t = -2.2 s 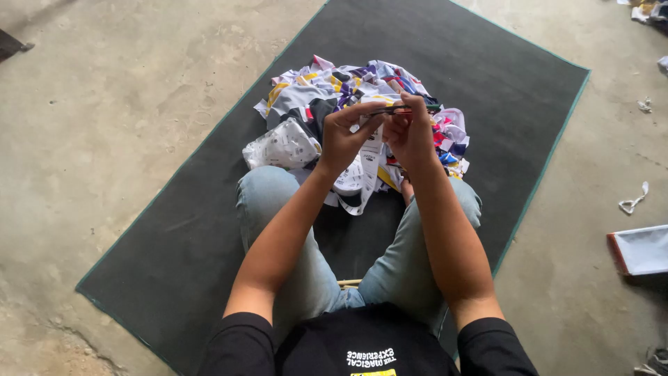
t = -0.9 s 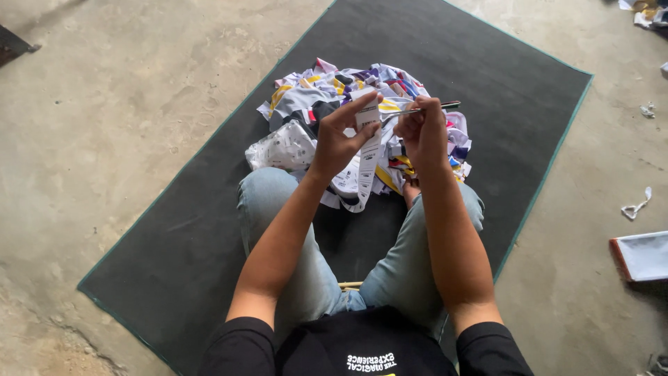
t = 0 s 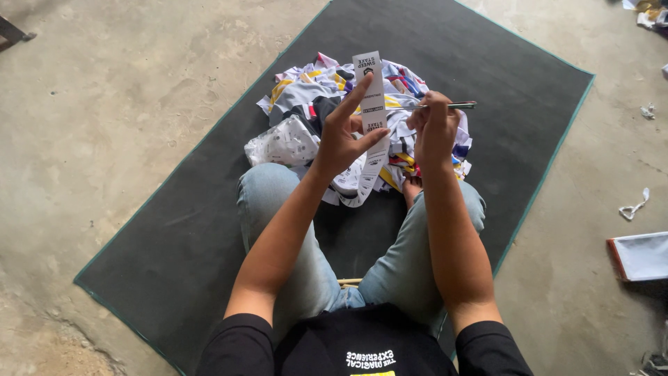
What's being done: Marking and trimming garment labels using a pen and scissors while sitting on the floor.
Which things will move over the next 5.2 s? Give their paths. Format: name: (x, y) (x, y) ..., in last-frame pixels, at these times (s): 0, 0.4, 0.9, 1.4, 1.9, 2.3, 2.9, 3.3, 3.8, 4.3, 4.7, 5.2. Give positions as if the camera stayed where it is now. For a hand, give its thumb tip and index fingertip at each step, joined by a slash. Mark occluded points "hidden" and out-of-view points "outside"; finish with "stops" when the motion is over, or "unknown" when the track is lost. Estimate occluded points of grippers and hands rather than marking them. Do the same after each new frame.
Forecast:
black thread snips: (433, 106) (425, 109) (420, 111) (417, 111) (417, 111) (417, 112) (414, 112) (413, 112) (414, 111) (414, 112) (415, 113) (424, 108)
right hand: (430, 93)/(427, 118) (416, 94)/(413, 120) (409, 98)/(408, 124) (407, 98)/(404, 127) (408, 99)/(403, 126) (408, 98)/(403, 125) (403, 99)/(398, 125) (401, 99)/(395, 123) (400, 99)/(393, 124) (398, 102)/(393, 125) (389, 99)/(385, 124) (421, 93)/(408, 117)

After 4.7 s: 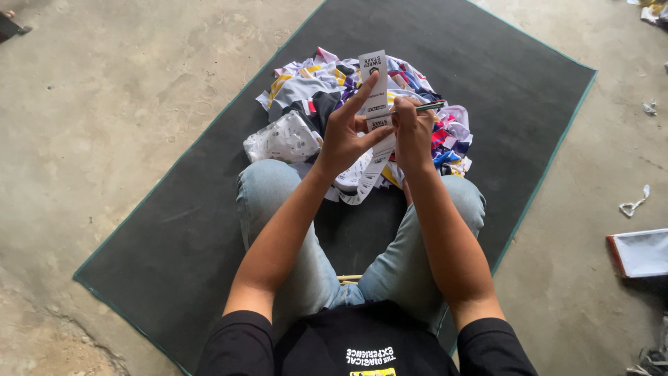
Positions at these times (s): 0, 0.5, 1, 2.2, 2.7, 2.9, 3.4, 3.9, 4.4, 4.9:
black thread snips: (417, 109) (426, 104) (419, 108) (389, 103) (362, 130) (362, 150) (358, 168) (386, 137) (441, 75) (410, 82)
white printed label strip: (380, 131) (379, 130) (380, 139) (347, 210) (341, 195) (337, 188) (338, 182) (350, 173) (341, 123) (374, 134)
cut white label piece: hidden hidden hidden (368, 88) (355, 116) (351, 132) hidden hidden hidden hidden
left hand: (393, 130)/(375, 74) (394, 129)/(375, 73) (394, 130)/(381, 78) (353, 186)/(365, 181) (370, 228)/(369, 231) (367, 227)/(365, 231) (368, 214)/(370, 222) (368, 141)/(373, 131) (342, 69)/(341, 70) (378, 93)/(380, 88)
right hand: (391, 94)/(386, 120) (424, 89)/(410, 113) (417, 97)/(399, 118) (383, 85)/(368, 97) (362, 111)/(354, 124) (357, 123)/(350, 135) (353, 155)/(357, 168) (364, 102)/(382, 116) (419, 66)/(422, 68) (410, 82)/(400, 65)

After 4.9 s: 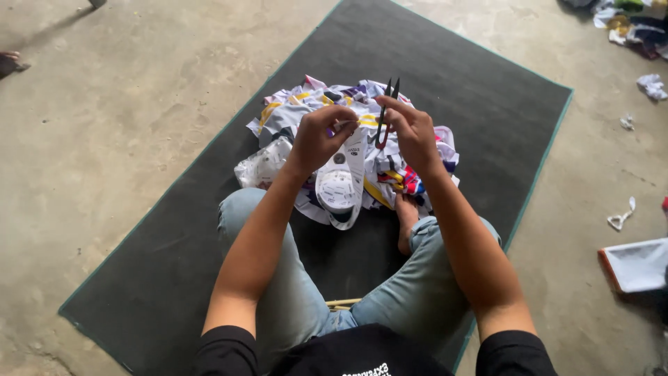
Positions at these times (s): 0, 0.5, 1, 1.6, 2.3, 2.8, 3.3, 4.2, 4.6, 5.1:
black thread snips: (386, 113) (358, 120) (387, 100) (394, 95) (375, 110) (375, 109) (375, 104) (373, 111) (376, 119) (367, 131)
white printed label strip: (355, 162) (346, 158) (357, 147) (350, 148) (350, 161) (346, 155) (326, 155) (337, 148) (336, 140) (341, 140)
left hand: (357, 123)/(358, 119) (349, 117)/(346, 99) (363, 139)/(337, 86) (351, 124)/(358, 107) (361, 138)/(365, 110) (350, 130)/(353, 105) (324, 125)/(320, 102) (343, 138)/(341, 103) (345, 144)/(336, 99) (348, 153)/(342, 104)
right hand: (386, 113)/(376, 97) (345, 146)/(347, 111) (370, 121)/(384, 86) (396, 120)/(385, 102) (368, 125)/(370, 132) (368, 118)/(367, 122) (363, 119)/(377, 116) (367, 117)/(364, 95) (376, 122)/(362, 113) (366, 139)/(372, 138)

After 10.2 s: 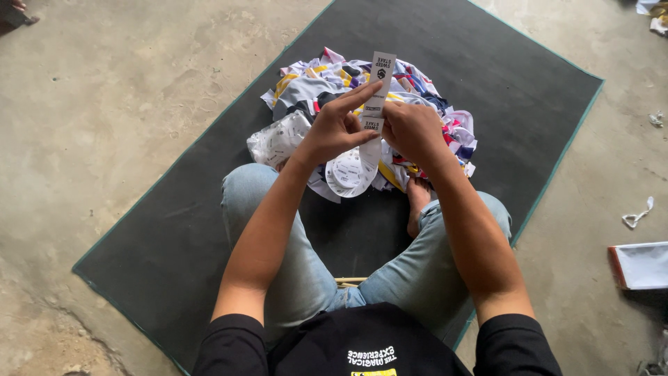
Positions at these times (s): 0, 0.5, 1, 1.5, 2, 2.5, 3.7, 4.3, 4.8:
black thread snips: hidden hidden hidden hidden hidden (383, 113) (413, 107) (466, 98) (461, 124)
white printed label strip: (371, 125) (371, 126) (372, 126) (372, 127) (372, 127) (368, 130) (370, 153) (366, 144) (365, 145)
cut white label piece: hidden hidden hidden hidden hidden hidden (392, 85) (427, 91) (443, 119)
left hand: (376, 136)/(379, 85) (377, 136)/(381, 85) (377, 136)/(381, 86) (377, 136)/(381, 86) (377, 137)/(381, 87) (373, 134)/(378, 83) (377, 135)/(383, 89) (367, 117)/(362, 79) (365, 116)/(362, 78)
right hand: (386, 120)/(387, 120) (385, 123)/(388, 122) (382, 124)/(386, 121) (385, 125)/(387, 121) (385, 124)/(386, 120) (390, 115)/(394, 122) (399, 95)/(398, 79) (441, 102)/(441, 95) (447, 128)/(454, 123)

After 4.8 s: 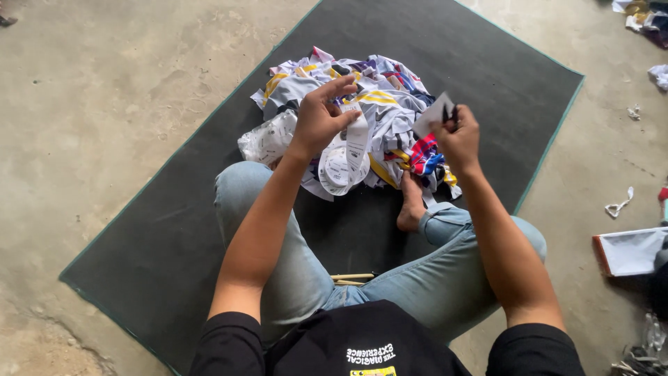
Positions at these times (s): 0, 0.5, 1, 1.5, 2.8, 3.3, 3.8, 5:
black thread snips: (450, 119) (416, 133) (374, 151) (337, 166) (388, 91) (397, 89) (417, 83) (401, 91)
white printed label strip: (357, 141) (353, 146) (354, 149) (311, 151) (353, 136) (359, 136) (364, 126) (352, 135)
cut white label piece: (432, 115) (402, 136) hidden hidden hidden hidden hidden hidden
left hand: (357, 113)/(353, 74) (360, 113)/(352, 78) (377, 115)/(375, 77) (399, 144)/(414, 109) (360, 96)/(350, 59) (369, 112)/(356, 74) (367, 116)/(357, 80) (363, 109)/(360, 108)
right hand: (437, 123)/(443, 118) (405, 139)/(408, 142) (371, 168)/(370, 168) (352, 129)/(354, 131) (366, 81)/(371, 93) (373, 89)/(378, 88) (389, 78)/(394, 77) (376, 92)/(378, 89)

